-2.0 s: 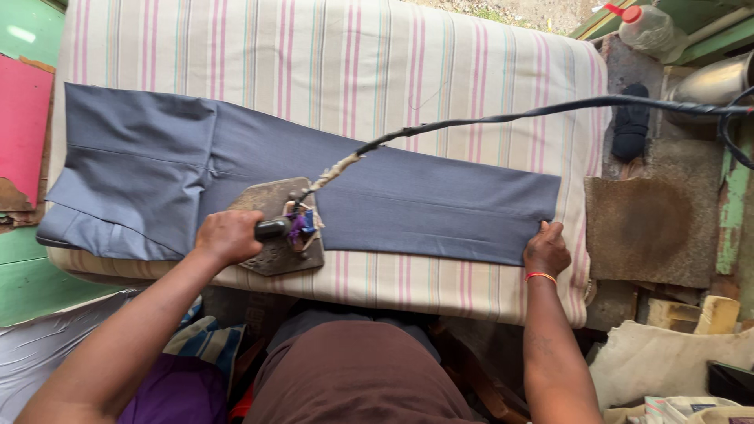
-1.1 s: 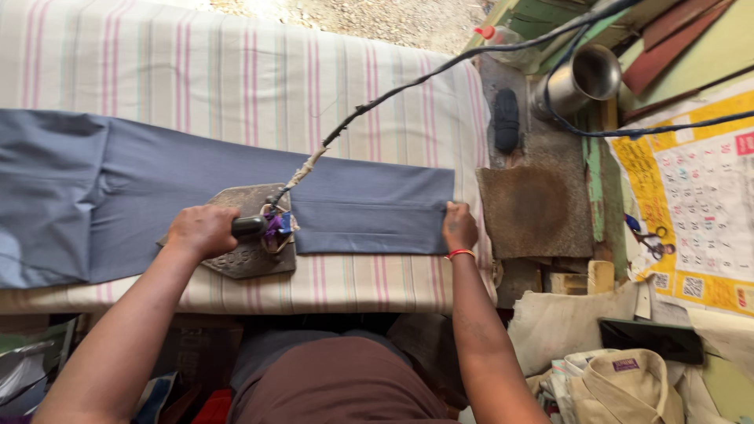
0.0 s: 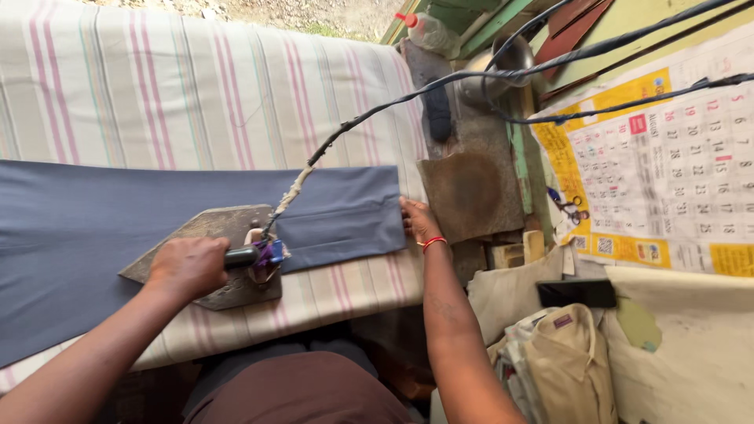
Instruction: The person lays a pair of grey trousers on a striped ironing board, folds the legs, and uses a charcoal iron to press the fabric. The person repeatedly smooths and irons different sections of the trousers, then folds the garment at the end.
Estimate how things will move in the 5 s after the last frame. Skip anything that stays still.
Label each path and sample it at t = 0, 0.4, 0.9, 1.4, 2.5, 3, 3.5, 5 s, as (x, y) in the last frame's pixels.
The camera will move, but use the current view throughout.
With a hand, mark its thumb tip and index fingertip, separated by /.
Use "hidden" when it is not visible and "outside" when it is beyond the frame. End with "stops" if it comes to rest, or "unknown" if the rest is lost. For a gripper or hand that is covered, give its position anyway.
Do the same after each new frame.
grey trousers: (141, 230) (136, 245) (143, 245) (144, 238) (126, 239) stops
heavy metal iron with cord: (222, 257) (240, 256) (297, 244) (298, 242) (373, 235) (370, 239) (387, 226) (446, 210)
left hand: (214, 267)/(217, 257) (226, 264)/(230, 254) (292, 252)/(295, 241) (293, 252)/(298, 240) (395, 239)/(392, 213) (219, 228)/(201, 196) (314, 295)/(316, 263) (326, 284)/(324, 266)
right hand: (402, 199)/(397, 206) (392, 203)/(394, 210) (397, 201)/(397, 209) (396, 241)/(398, 250) (438, 231)/(438, 238) (350, 245)/(367, 228) (405, 189)/(412, 192) (451, 188)/(446, 164)

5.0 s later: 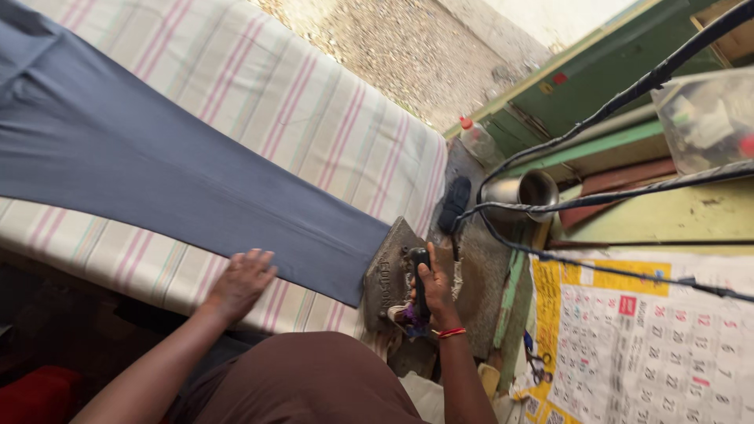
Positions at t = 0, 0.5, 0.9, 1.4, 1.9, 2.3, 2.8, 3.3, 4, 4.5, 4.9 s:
grey trousers: (135, 159) (120, 148) (65, 134) (83, 132) stops
heavy metal iron with cord: (406, 283) (443, 293) (448, 286) (452, 297) (453, 287) (408, 260) (221, 189) (204, 177) (221, 121) (194, 164) (138, 189)
left hand: (260, 281)/(271, 265) (358, 262)/(355, 258) (139, 186)/(125, 196) (165, 187)/(145, 158) (303, 258)/(308, 227) (32, 196)/outside (77, 335)/(81, 337) (17, 261)/(16, 266) (12, 268)/(9, 267) (22, 314)/(23, 312) (47, 280)/(39, 271)
right hand: (421, 264)/(430, 244) (458, 266)/(466, 254) (453, 262)/(463, 257) (436, 272)/(460, 276) (442, 267)/(452, 274) (386, 242)/(392, 246) (180, 146)/(198, 124) (154, 133)/(191, 112) (187, 71)/(212, 49) (152, 115)/(182, 92) (93, 158)/(116, 127)

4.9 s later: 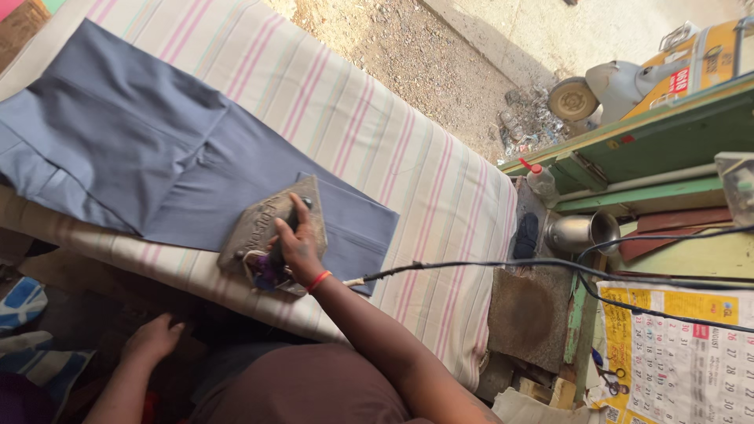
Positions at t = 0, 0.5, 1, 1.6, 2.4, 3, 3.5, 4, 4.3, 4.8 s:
grey trousers: (194, 165) (194, 165) (194, 165) (205, 181) (236, 194) (285, 190) (248, 197) (255, 204) (233, 199) (245, 181)
heavy metal iron with cord: (277, 238) (359, 265) (477, 302) (524, 328) (517, 328) stops
left hand: (186, 322)/(172, 313) (301, 356)/(294, 351) (301, 277)/(292, 273) (301, 245)/(295, 247) (295, 350)/(292, 347) (56, 112)/(27, 90) (181, 160)/(176, 161) (118, 176)/(118, 179) (100, 119)/(113, 156) (350, 252)/(354, 250)
right hand: (277, 222)/(291, 192) (355, 257)/(349, 230) (492, 292)/(492, 266) (545, 307)/(556, 294) (455, 296)/(464, 294) (375, 298)/(389, 285) (312, 273)/(322, 267) (342, 291)/(347, 289) (359, 302)/(364, 298) (409, 319)/(409, 317)

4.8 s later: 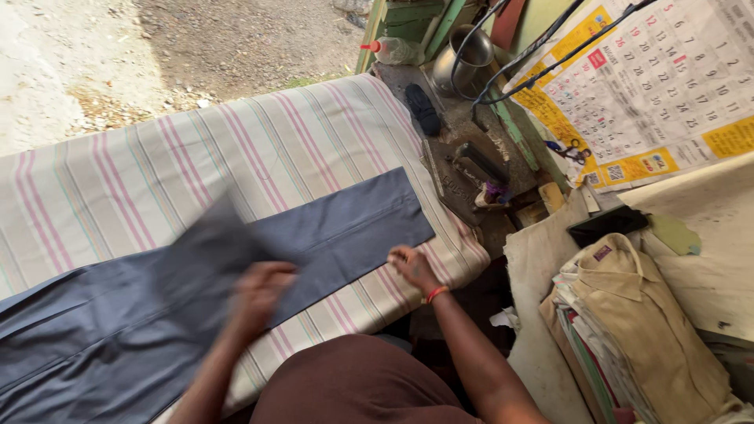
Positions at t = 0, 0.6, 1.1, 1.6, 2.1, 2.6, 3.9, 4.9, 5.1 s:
grey trousers: (177, 300) (158, 323) (175, 322) (192, 313) stops
heavy metal iron with cord: (477, 174) (477, 174) (477, 174) (477, 174) (467, 167) (374, 214) (138, 347) (357, 247) (388, 224)
left hand: (282, 282)/(286, 275) (227, 376)/(226, 371) (215, 335)/(206, 323) (288, 285)/(270, 258) (313, 268)/(288, 247) (282, 276)/(266, 251) (129, 352)/(124, 346) (378, 239)/(370, 233) (422, 207)/(412, 188)
right hand: (390, 258)/(391, 255) (385, 216)/(393, 217) (394, 192)/(395, 185) (373, 181)/(385, 155) (450, 160)/(466, 151) (365, 219)/(360, 203) (184, 298)/(192, 306) (410, 186)/(412, 165) (426, 163)/(420, 161)

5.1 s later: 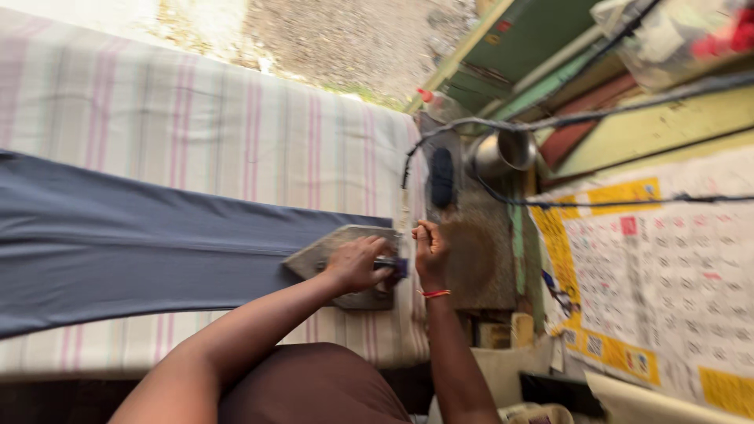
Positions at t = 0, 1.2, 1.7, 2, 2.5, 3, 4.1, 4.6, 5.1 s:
grey trousers: (124, 247) (124, 247) (98, 237) (128, 231) (64, 231) (55, 228) (136, 218) (164, 244) (164, 244)
heavy metal iron with cord: (351, 266) (433, 266) (452, 247) stops
left hand: (387, 272)/(388, 247) (171, 391)/(149, 399) (165, 385)/(153, 382) (85, 337)/(81, 353) outside outside outside outside (66, 273)/(32, 246)
right hand: (419, 228)/(416, 223) (438, 238)/(450, 240) (385, 242)/(398, 239) (328, 217)/(331, 207) outside (188, 207)/(196, 213) (301, 252)/(297, 243) (335, 294)/(337, 287) (250, 264)/(266, 233)

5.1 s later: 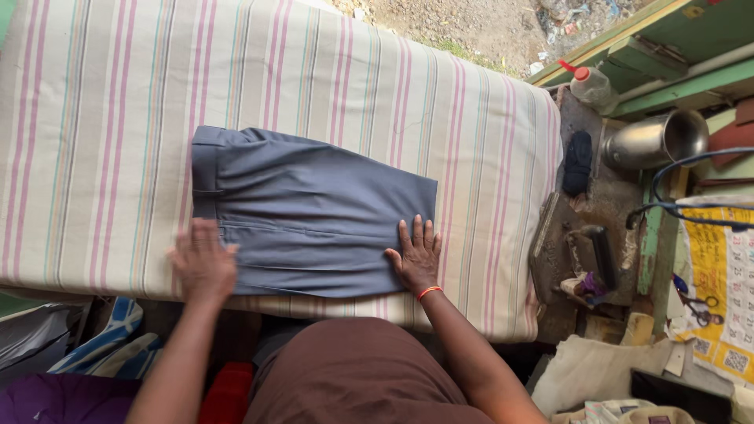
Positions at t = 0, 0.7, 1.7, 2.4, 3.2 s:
grey trousers: (312, 214) (315, 210) (281, 218) (293, 238) (220, 223)
left hand: (238, 242)/(211, 215) (335, 159)/(339, 139) (346, 299)/(341, 265) (275, 265)/(259, 256) (227, 306)/(224, 297)
right hand: (386, 249)/(402, 221) (410, 244)/(425, 220) (249, 230)/(265, 230) (270, 187)/(253, 200) (310, 194)/(303, 196)

